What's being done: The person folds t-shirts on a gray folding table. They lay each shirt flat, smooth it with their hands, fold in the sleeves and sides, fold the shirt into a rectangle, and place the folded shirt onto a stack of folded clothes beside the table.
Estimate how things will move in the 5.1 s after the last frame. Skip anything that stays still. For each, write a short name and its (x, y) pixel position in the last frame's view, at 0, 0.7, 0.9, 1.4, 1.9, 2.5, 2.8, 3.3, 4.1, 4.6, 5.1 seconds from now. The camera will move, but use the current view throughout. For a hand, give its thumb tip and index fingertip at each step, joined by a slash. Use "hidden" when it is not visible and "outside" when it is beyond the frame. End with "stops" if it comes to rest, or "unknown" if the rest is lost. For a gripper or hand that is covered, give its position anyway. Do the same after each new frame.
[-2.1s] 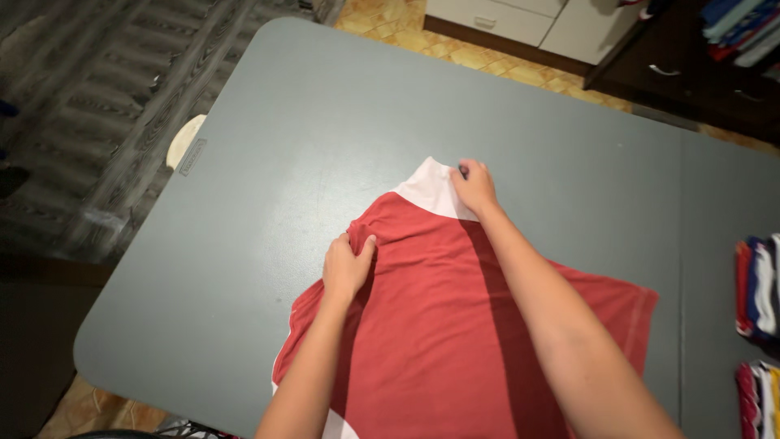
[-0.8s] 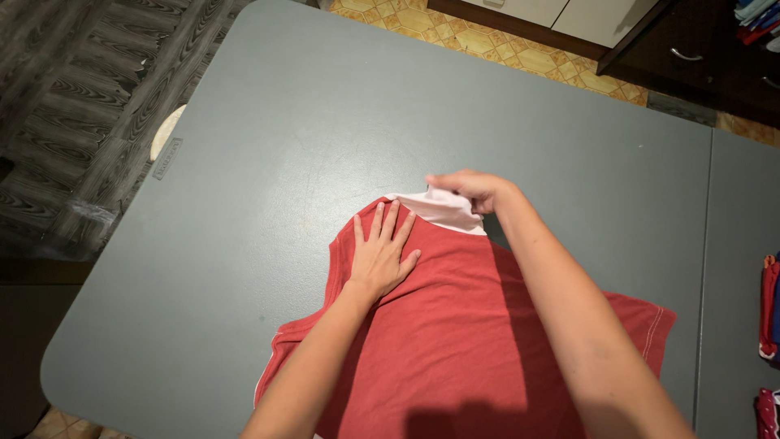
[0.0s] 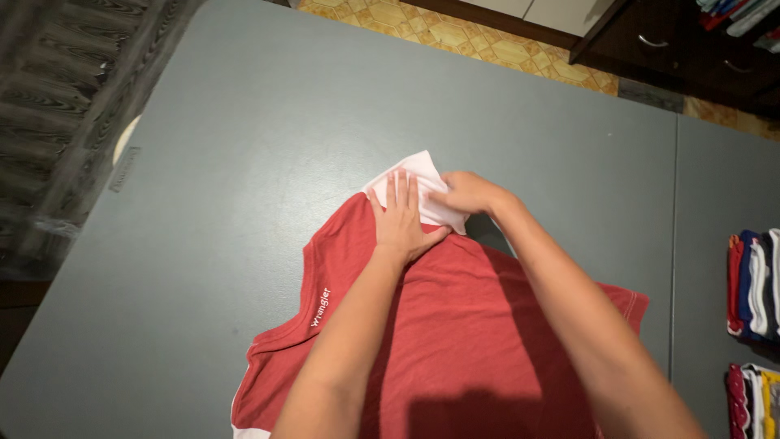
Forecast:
red and white Wrangler t-shirt: (433, 356) (442, 339) (436, 344) (431, 348) (429, 340) (420, 332) (422, 350) (422, 343) (418, 330) (425, 327) (425, 326)
left hand: (445, 233)/(408, 176) (414, 205)/(363, 154) (385, 199)/(347, 166) (311, 288)/(282, 277) (281, 261)/(285, 260) (319, 264)/(307, 224) (434, 233)/(456, 221) (422, 205)/(426, 185) (373, 224)/(324, 186) (281, 344)/(259, 317) (267, 330)/(253, 323)
right hand: (429, 195)/(438, 188) (546, 294)/(575, 271) (566, 303)/(587, 283) (599, 251)/(611, 254) (626, 245)/(624, 250) (613, 257)/(619, 266) (613, 253)/(613, 257) (616, 251)/(631, 255) (584, 244)/(610, 231) (595, 364)/(605, 364) (581, 349)/(591, 349)

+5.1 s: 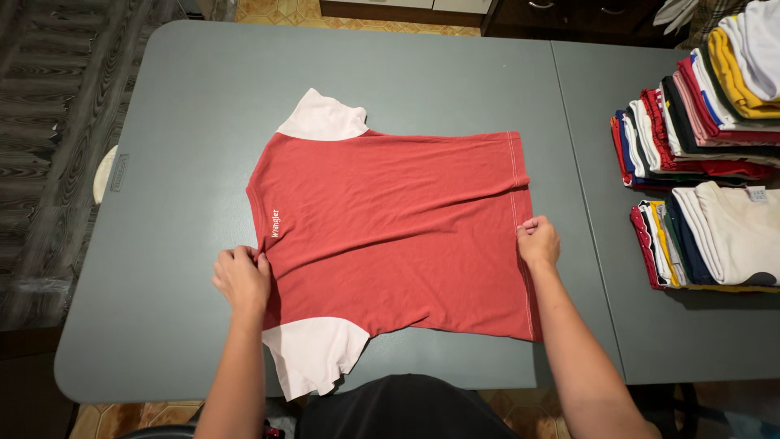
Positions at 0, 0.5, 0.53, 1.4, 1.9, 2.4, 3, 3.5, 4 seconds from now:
red and white Wrangler t-shirt: (392, 232) (390, 235) (391, 235) (392, 239) (389, 245) (386, 238) (392, 244) stops
left hand: (263, 257)/(250, 253) (262, 259)/(243, 255) (262, 260)/(243, 255) (257, 259)/(227, 247) (238, 283)/(209, 274) (270, 347)/(263, 358) (258, 381)/(251, 391) (246, 342)/(258, 343) (280, 366)/(276, 359)
right hand: (519, 228)/(527, 227) (518, 223)/(526, 221) (518, 222)/(527, 220) (538, 229)/(548, 233) (533, 252)/(541, 266) (521, 273)/(535, 269) (537, 282)/(545, 281) (547, 309)/(553, 320) (550, 314)/(555, 319)

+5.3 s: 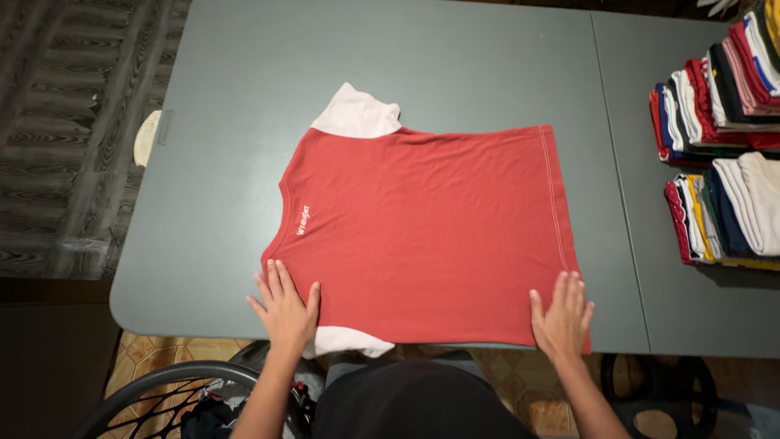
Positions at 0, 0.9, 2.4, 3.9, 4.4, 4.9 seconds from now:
red and white Wrangler t-shirt: (420, 241) (420, 244) (409, 205) (410, 208) (409, 214) (408, 216)
left hand: (316, 284)/(274, 260) (348, 164)/(317, 141) (320, 248)/(284, 219) (291, 239)/(267, 227) (283, 247)/(255, 224) (275, 253)/(241, 227)
right hand: (531, 290)/(566, 268) (507, 155)/(528, 136) (513, 263)/(524, 244) (545, 237)/(557, 248) (546, 258)/(563, 259) (558, 255)/(569, 260)

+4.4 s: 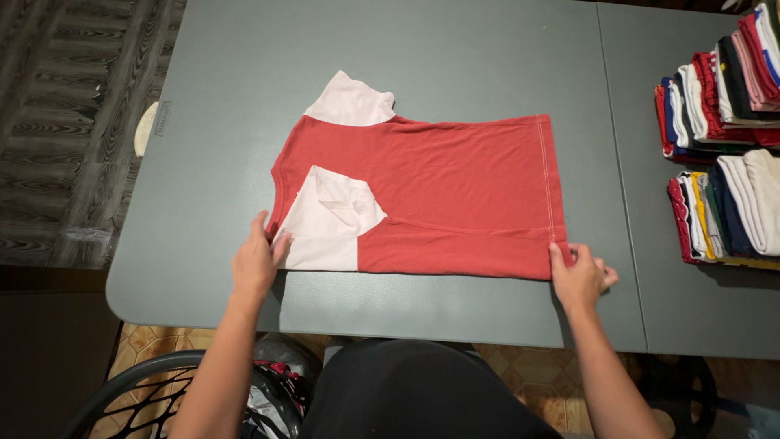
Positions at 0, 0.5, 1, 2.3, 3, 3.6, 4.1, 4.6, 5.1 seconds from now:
red and white Wrangler t-shirt: (414, 204) (414, 206) (425, 221) (427, 240) (425, 231) (432, 237) (436, 227) (434, 248) (424, 241)
left hand: (289, 235)/(262, 212) (281, 241)/(249, 215) (319, 252)/(315, 232) (356, 256)/(327, 230) (344, 190)/(307, 167) (352, 121)/(328, 110) (335, 135)/(334, 128) (304, 224)/(299, 210) (299, 197)/(294, 180)
right hand: (552, 249)/(569, 250) (564, 246)/(575, 251) (512, 256)/(528, 237) (361, 243)/(358, 233) (466, 184)/(475, 159) (557, 153)/(566, 143) (579, 160)/(584, 156) (575, 211)/(581, 209) (570, 190)/(568, 179)

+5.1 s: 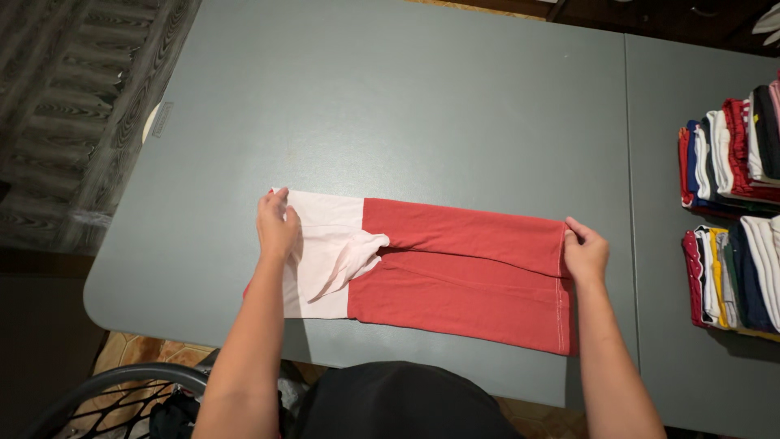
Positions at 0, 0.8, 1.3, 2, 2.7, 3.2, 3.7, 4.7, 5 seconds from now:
red and white Wrangler t-shirt: (412, 266) (417, 265) (412, 266) (414, 261) (445, 263) (423, 263) (428, 261) (433, 273) (432, 267)
left hand: (287, 207)/(284, 190) (365, 222)/(374, 220) (360, 215)/(334, 191) (483, 267)/(455, 227) (385, 223)/(429, 217) (388, 247)/(400, 230) (388, 277)/(374, 226) (392, 249)/(393, 215) (448, 244)/(429, 205)
right hand: (570, 229)/(569, 218) (531, 229)/(534, 216) (553, 229)/(586, 219) (570, 259)/(564, 265) (495, 225)/(496, 207) (463, 251)/(465, 236) (499, 333)/(494, 317) (485, 258)/(516, 236) (470, 252)/(488, 222)

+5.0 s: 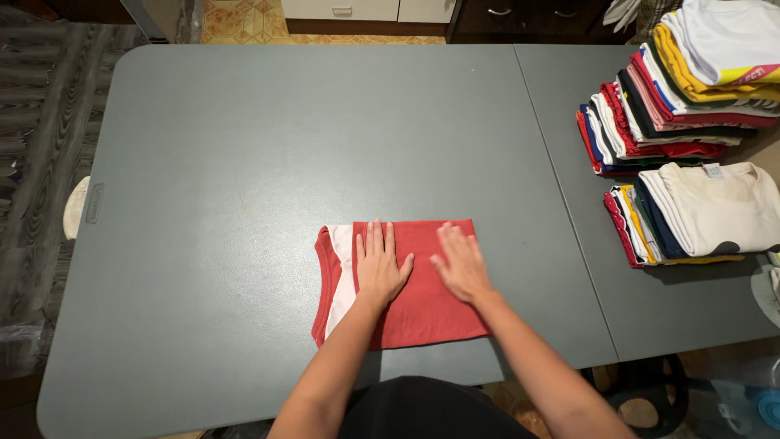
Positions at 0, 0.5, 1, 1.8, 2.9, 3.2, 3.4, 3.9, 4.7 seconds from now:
red and white Wrangler t-shirt: (405, 283) (405, 283) (398, 277) (401, 273) (392, 282) (392, 284) (393, 283) (472, 261) (433, 294)
left hand: (413, 254)/(388, 221) (419, 259)/(402, 226) (398, 253)/(390, 230) (409, 254)/(433, 245) (400, 286)/(397, 255) (418, 313)/(388, 259) (416, 310)/(386, 258) (393, 304)/(383, 278) (404, 302)/(388, 263)
right hand: (434, 257)/(444, 226) (434, 273)/(443, 243) (466, 269)/(482, 255) (428, 250)/(437, 221) (403, 257)/(408, 228) (415, 252)/(426, 226) (433, 275)/(445, 259) (473, 251)/(485, 230) (465, 312)/(469, 313)

